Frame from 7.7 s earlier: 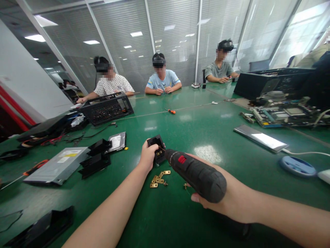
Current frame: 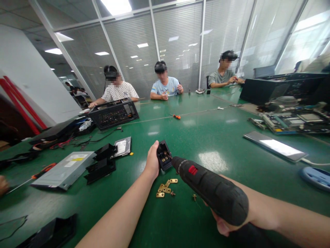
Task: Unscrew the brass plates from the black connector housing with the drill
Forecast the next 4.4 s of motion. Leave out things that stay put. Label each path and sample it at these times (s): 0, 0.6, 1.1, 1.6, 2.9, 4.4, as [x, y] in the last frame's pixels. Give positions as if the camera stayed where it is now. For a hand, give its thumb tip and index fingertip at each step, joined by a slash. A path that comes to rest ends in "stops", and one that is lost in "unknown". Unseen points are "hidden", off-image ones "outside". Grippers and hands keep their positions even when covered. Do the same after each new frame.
black cordless drill: [211, 187] [210, 188] [214, 188] hidden [217, 182] [220, 174]

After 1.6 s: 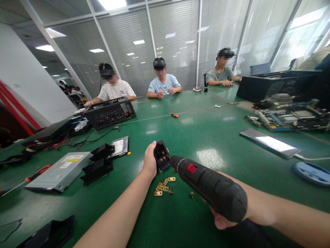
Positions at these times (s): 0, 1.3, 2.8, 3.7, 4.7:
black cordless drill: hidden [214, 180] [217, 172] [217, 174] [214, 177]

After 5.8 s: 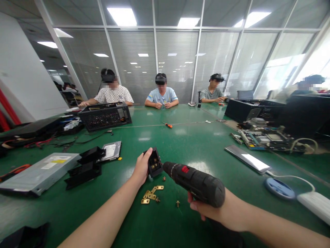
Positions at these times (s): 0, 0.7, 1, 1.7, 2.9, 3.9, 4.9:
left hand: [152, 148]/[155, 153] [152, 149]/[154, 154] [152, 149]/[155, 154] [154, 158]/[154, 155] stops
right hand: [190, 212]/[185, 189] [190, 212]/[188, 195] [190, 214]/[189, 199] [191, 214]/[186, 191] [192, 214]/[188, 195] [190, 212]/[189, 199] [189, 210]/[181, 187]

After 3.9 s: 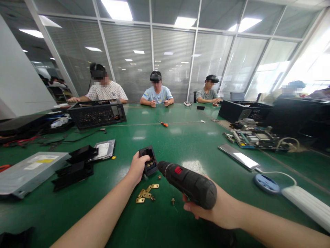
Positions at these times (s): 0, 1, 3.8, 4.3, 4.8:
black cordless drill: [189, 183] [191, 177] [203, 204] [197, 201] [197, 191]
right hand: [186, 210]/[185, 196] [185, 207]/[177, 185] outside/[187, 219] outside/[190, 219] [212, 240]/[189, 212]

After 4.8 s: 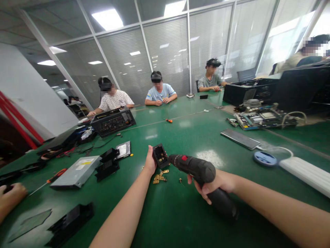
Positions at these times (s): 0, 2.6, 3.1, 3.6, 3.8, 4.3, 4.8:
black cordless drill: [194, 167] [194, 160] [193, 159] [189, 158] stops
right hand: [204, 196]/[190, 183] [190, 174]/[183, 159] [189, 176]/[186, 168] [188, 178]/[188, 172] [187, 178]/[186, 169] [187, 178]/[187, 169] [187, 175]/[185, 167]

